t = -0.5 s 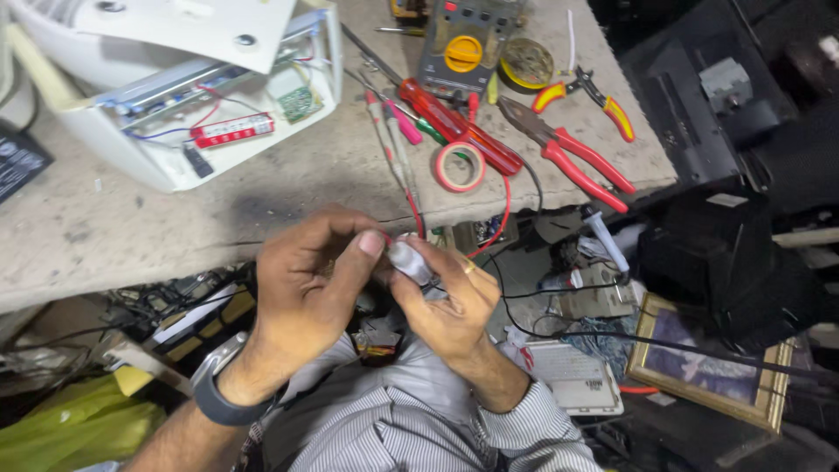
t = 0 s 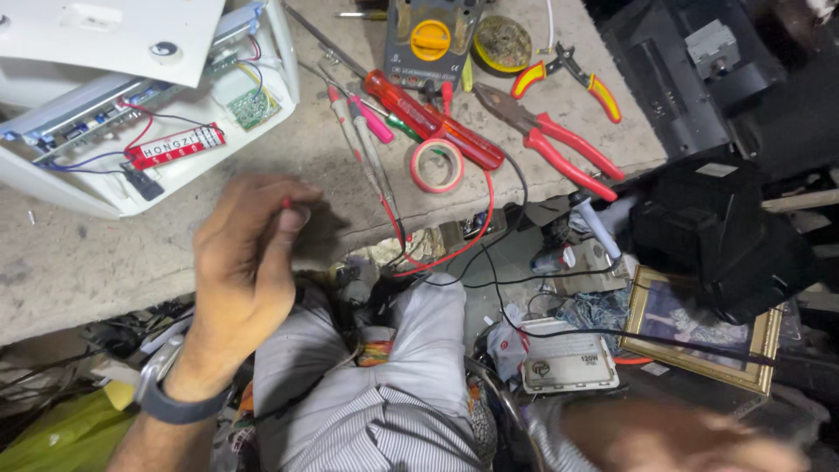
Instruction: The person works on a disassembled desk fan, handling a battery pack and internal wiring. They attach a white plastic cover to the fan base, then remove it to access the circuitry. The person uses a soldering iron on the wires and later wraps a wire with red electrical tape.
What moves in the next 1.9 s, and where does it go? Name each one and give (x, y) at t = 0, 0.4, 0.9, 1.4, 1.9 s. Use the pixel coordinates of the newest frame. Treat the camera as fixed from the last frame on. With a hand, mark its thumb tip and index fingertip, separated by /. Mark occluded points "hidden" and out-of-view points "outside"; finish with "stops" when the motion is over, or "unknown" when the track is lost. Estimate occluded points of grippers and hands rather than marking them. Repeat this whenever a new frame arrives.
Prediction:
wire stripper with red and yellow handles: (566, 72) (559, 67) (610, 58) (661, 26) (404, 230)
small red plastic tip: (287, 205) (333, 192) (343, 172) (345, 177) (350, 198)
left hand: (294, 212)/(308, 193) (327, 206)/(334, 177) (342, 189)/(353, 166) (344, 193)/(352, 175) (347, 211)/(349, 193)
right hand: outside/(695, 453) (589, 83)/(605, 65) (625, 79)/(684, 46) (593, 88)/outside (412, 277)/(391, 162)

